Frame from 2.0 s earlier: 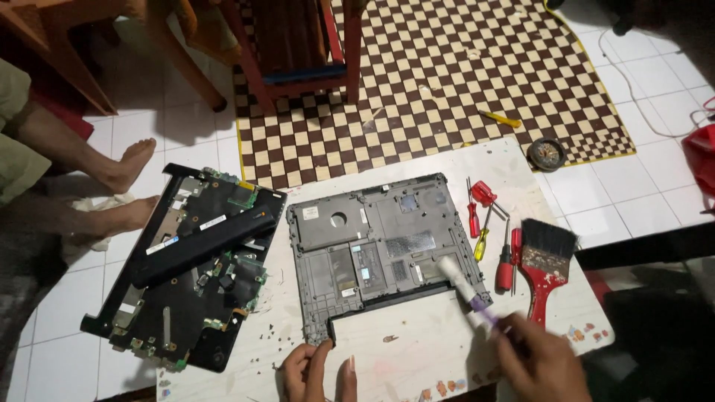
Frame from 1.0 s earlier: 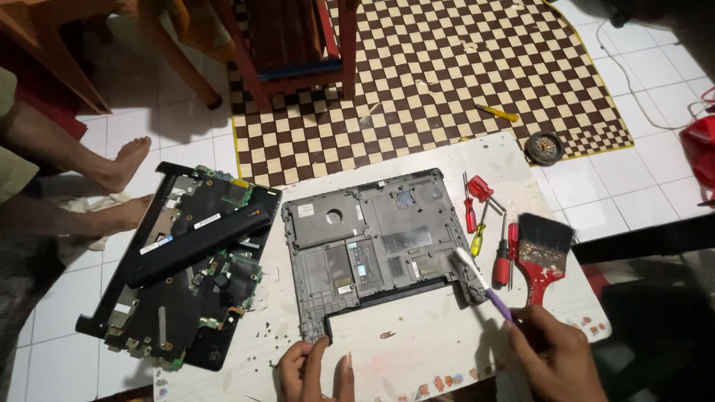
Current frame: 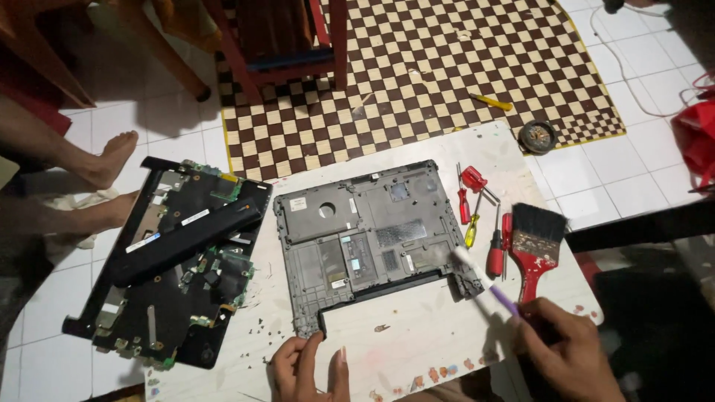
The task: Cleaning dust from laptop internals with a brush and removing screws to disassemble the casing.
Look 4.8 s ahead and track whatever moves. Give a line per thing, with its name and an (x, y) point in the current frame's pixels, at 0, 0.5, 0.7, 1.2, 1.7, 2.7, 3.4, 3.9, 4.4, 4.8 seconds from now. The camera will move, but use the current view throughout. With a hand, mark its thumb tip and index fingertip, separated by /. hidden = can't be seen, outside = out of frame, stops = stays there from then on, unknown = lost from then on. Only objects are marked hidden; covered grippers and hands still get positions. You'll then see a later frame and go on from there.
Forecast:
purple and white toothbrush: (497, 294) (511, 316) (502, 323) (498, 323) (495, 332) (494, 314) (474, 304) (436, 318) (392, 330) (396, 260)
right hand: (520, 323)/(520, 324) (534, 342)/(536, 348) (519, 349)/(517, 354) (517, 353)/(518, 357) (511, 363)/(515, 368) (510, 344)/(515, 351) (488, 342)/(481, 335) (448, 352)/(441, 349) (405, 362)/(419, 363) (412, 289)/(413, 294)

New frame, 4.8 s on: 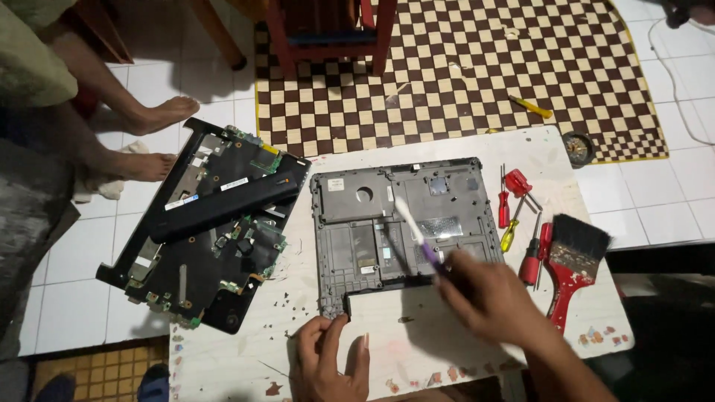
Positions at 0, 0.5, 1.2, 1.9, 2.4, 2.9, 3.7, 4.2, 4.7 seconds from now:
purple and white toothbrush: (429, 252) (367, 236) (442, 197) (415, 227) (432, 263) (411, 279) (388, 314) (385, 338) (389, 351)
left hand: (362, 337)/(348, 320) (359, 340)/(348, 324) (361, 338)/(348, 321) (363, 338)/(350, 321) (362, 337)/(348, 322) (361, 337)/(348, 322) (361, 339)/(344, 318) (348, 343)/(322, 322) (345, 347)/(318, 319)
right hand: (442, 283)/(443, 289) (387, 260)/(382, 260) (453, 225)/(452, 223) (430, 252)/(429, 253) (453, 296)/(449, 298) (428, 314)/(430, 307) (410, 345)/(410, 343) (416, 368)/(395, 356) (418, 381)/(405, 369)

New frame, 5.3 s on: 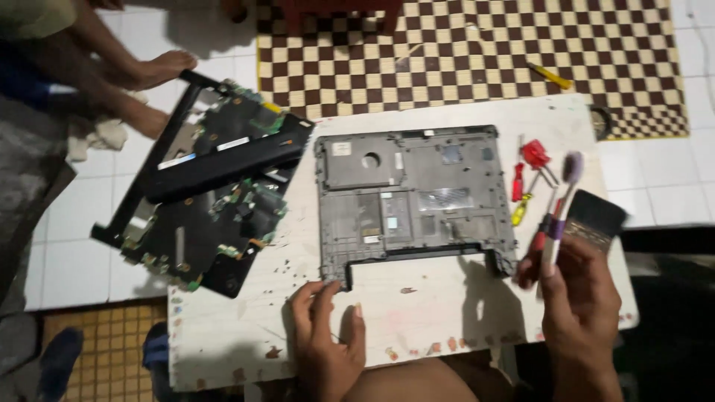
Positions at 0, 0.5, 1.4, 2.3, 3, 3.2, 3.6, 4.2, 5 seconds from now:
purple and white toothbrush: (554, 227) (518, 243) (525, 255) (610, 276) outside outside (696, 177) (600, 123) (491, 125)
laptop bottom casing: (412, 198) (410, 203) (415, 201) (440, 216) (469, 222) (466, 215) (464, 225) (433, 259) (409, 237)
left hand: (352, 308)/(340, 286) (356, 304)/(331, 277) (343, 291)/(319, 252) (343, 297)/(324, 265) (310, 264)/(301, 231) (310, 241)/(302, 214) (313, 214)/(310, 193) (310, 146)/(323, 163) (313, 156)/(314, 165)
right hand: (546, 263)/(551, 238) (509, 263)/(528, 258) (505, 273)/(535, 250) (567, 259)/(590, 255) (659, 213)/(699, 196) (650, 196)/(685, 188) (634, 191)/(665, 205) (565, 152)/(562, 158) (483, 146)/(499, 160)

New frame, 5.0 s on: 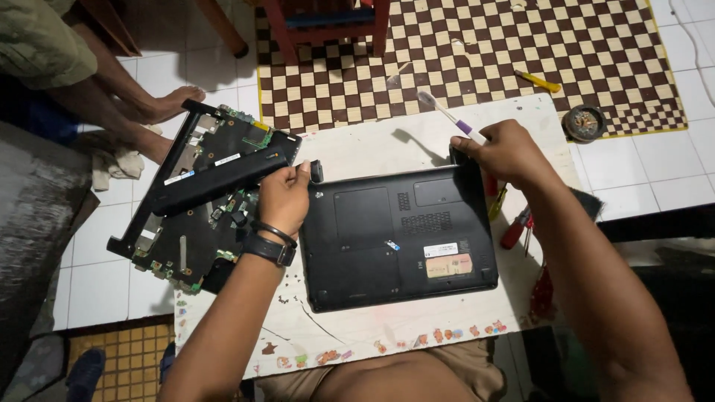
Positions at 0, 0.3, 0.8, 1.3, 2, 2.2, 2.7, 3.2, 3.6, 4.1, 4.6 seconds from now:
purple and white toothbrush: (463, 126) (461, 130) (459, 132) (456, 138) (353, 176) (350, 184) (364, 175) (377, 181) (326, 178) (465, 172) (488, 191)
left hand: (304, 167)/(306, 176) (319, 176)/(310, 184) (327, 185)/(299, 167) (335, 195)/(309, 172) (408, 314)/(390, 263) (407, 313)/(389, 265) (407, 307)/(388, 265) stops
right hand: (456, 146)/(475, 158) (456, 148)/(474, 155) (457, 151)/(471, 151) (458, 154)/(473, 142) (370, 180)/(363, 174) (372, 185)/(361, 181) (382, 187)/(373, 178) (395, 187)/(387, 189) (341, 192)/(324, 165) (459, 186)/(454, 158) (499, 222)/(494, 187)

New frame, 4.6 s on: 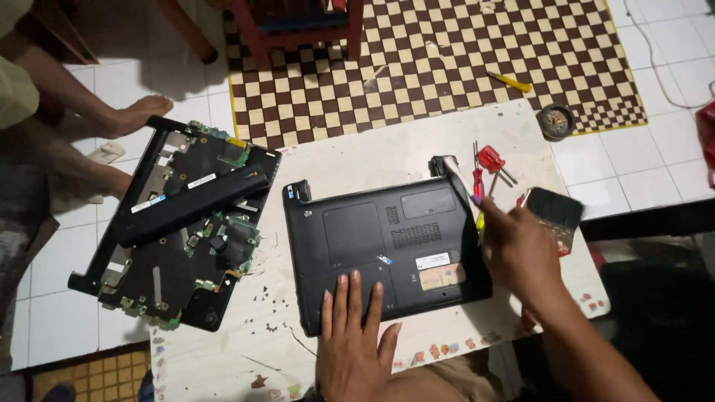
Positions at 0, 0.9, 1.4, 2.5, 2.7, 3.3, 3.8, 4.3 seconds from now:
purple and white toothbrush: (476, 200) (434, 252) (526, 229) (520, 251) (512, 250) stops
red-handled paintbrush: (552, 230) (552, 230) (552, 230) (552, 230) (552, 230) (558, 242) (594, 256) (457, 266)
right hand: (488, 231)/(482, 195) (467, 287)/(438, 247) (530, 266)/(532, 233) (509, 282)/(525, 260) (532, 280)/(544, 271) (543, 286)/(559, 297) (674, 369)/(625, 280) (462, 270)/(460, 274)

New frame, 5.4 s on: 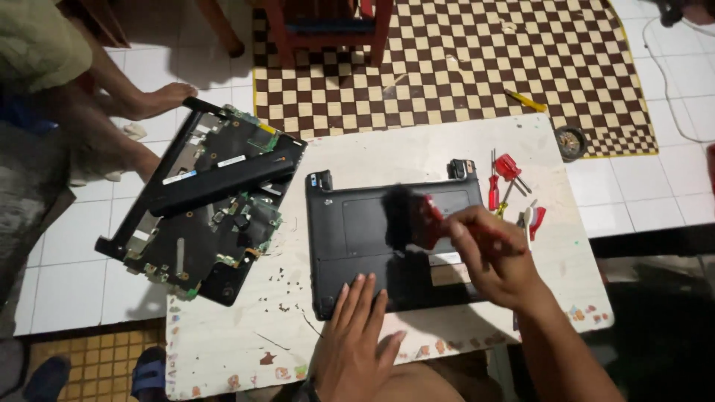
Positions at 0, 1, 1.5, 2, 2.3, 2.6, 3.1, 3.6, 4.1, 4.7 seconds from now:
red-handled paintbrush: (433, 226) (357, 276) (332, 237) (336, 241) (345, 264) (414, 209) (596, 234) (562, 245) (569, 223) (569, 223)
left hand: (404, 332)/(385, 289) (377, 352)/(368, 328) (382, 360)/(370, 323) (376, 360)/(370, 344) (344, 364)/(347, 358) (349, 342)/(342, 318) (360, 333)/(347, 311) stops
right hand: (455, 229)/(444, 233) (376, 255)/(386, 273) (364, 220)/(370, 242) (368, 224)/(367, 238) (384, 245)/(389, 260) (457, 213)/(444, 213) (596, 287)/(590, 263) (542, 324)/(547, 270) (590, 209)/(594, 191) (538, 233)/(532, 225)

